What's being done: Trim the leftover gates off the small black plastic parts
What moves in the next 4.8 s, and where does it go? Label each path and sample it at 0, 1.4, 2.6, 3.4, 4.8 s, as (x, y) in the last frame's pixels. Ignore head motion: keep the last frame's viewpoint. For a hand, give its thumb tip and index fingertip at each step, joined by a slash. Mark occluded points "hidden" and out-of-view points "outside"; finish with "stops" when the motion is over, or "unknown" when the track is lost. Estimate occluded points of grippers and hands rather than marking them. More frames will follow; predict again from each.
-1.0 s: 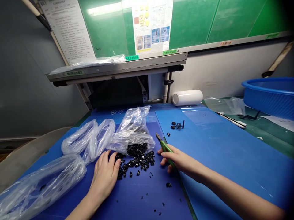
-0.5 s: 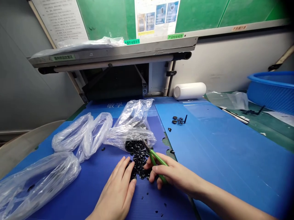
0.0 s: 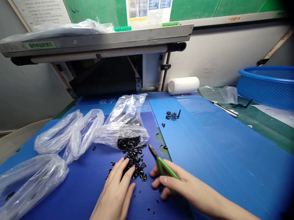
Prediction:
green-handled cutting pliers: (162, 165) (186, 198) (182, 191) (180, 195) (180, 206)
small black plastic part: hidden (163, 190) (164, 189) hidden (153, 194)
pile of small black plastic parts: (132, 163) (126, 171) stops
left hand: (131, 182)/(135, 166) (157, 188)/(164, 187) (158, 187)/(162, 190) (156, 185)/(163, 191) (154, 185)/(154, 207)
right hand: (160, 174)/(155, 172) (205, 211)/(181, 188) (203, 199)/(175, 177) (202, 200)/(178, 186) outside/(176, 188)

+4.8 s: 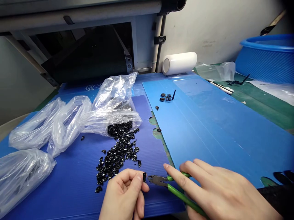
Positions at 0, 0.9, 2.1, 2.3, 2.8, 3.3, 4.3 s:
green-handled cutting pliers: (172, 185) hidden (160, 184) (161, 184) (168, 167) (140, 154) (154, 155)
small black plastic part: (144, 177) (141, 174) (138, 173) (138, 174) hidden hidden (102, 190)
left hand: (146, 169)/(146, 188) (143, 166)/(144, 187) (140, 166)/(140, 185) (139, 166)/(139, 186) unknown

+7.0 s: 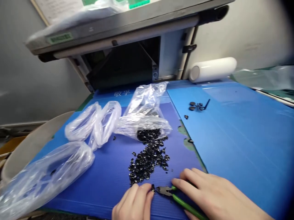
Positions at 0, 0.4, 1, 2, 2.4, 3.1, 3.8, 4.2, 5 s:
green-handled cutting pliers: hidden (178, 194) (175, 190) (185, 191) (183, 192) (173, 185) (175, 192) (173, 194) (170, 192)
small black plastic part: hidden (155, 189) (156, 189) hidden hidden (150, 177) (152, 185) (153, 190) (152, 190)

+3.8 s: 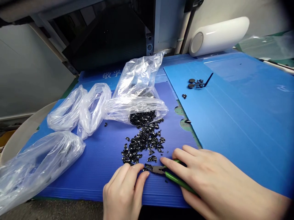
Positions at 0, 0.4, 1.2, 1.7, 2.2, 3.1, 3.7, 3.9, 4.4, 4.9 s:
green-handled cutting pliers: (169, 172) (167, 174) (164, 172) (173, 169) (179, 170) (173, 170) (171, 169) (170, 169) (167, 172) (180, 168)
small black plastic part: (146, 167) (147, 172) (146, 172) (146, 173) (141, 174) (151, 167) (153, 169) (153, 168) hidden hidden
left hand: (142, 174)/(142, 167) (141, 175)/(145, 170) (142, 173)/(146, 176) (144, 177)/(146, 170) (138, 173)/(136, 177) (145, 170)/(149, 167) (145, 171)/(150, 170) (145, 171)/(151, 171) (148, 171)/(152, 168) (147, 170)/(144, 175)
right hand: (186, 180)/(163, 165) (183, 181)/(161, 166) (181, 180)/(156, 163) (190, 181)/(165, 164) (201, 182)/(173, 160) (191, 178)/(164, 161) (187, 178)/(162, 158) (189, 181)/(161, 160) (193, 179)/(165, 164) (206, 180)/(175, 159)

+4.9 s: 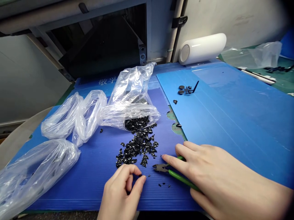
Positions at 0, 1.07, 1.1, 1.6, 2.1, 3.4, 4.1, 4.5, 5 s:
green-handled cutting pliers: (172, 170) (168, 169) (168, 169) (168, 166) (175, 166) (168, 171) (180, 167) (174, 167) (168, 166)
left hand: (141, 175)/(139, 179) (142, 169)/(145, 166) (142, 169)/(145, 167) (144, 168)/(148, 165) (147, 169)/(151, 168) (148, 167)/(150, 167) (145, 167)/(147, 168) (138, 160)/(141, 167) (143, 165)/(147, 162)
right hand: (194, 180)/(167, 162) (186, 179)/(166, 162) (185, 179)/(166, 162) (183, 175)/(162, 157) (195, 175)/(168, 158) (189, 182)/(167, 167) (195, 175)/(173, 159) (193, 176)/(170, 160) (183, 176)/(163, 157)

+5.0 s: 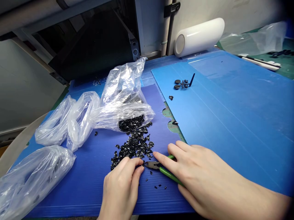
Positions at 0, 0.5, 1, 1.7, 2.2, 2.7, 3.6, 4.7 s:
green-handled cutting pliers: (164, 167) (162, 166) (162, 166) (158, 166) (168, 165) (173, 166) (166, 168) (165, 159)
small black plastic part: (143, 164) (143, 163) (143, 163) (143, 163) (142, 164) (121, 172) (145, 165) (147, 161)
left hand: (138, 167)/(142, 164) (139, 167)/(142, 164) (139, 166)/(141, 163) (138, 164)/(141, 161) (138, 168)/(141, 161) (121, 160)/(127, 171) (139, 165)/(145, 163) (144, 165)/(144, 165)
right hand: (180, 177)/(158, 158) (181, 177)/(156, 154) (181, 175)/(154, 151) (170, 170)/(156, 158) (187, 172)/(160, 156) (198, 176)/(176, 161) (179, 174)/(170, 168) (176, 163)/(163, 153)

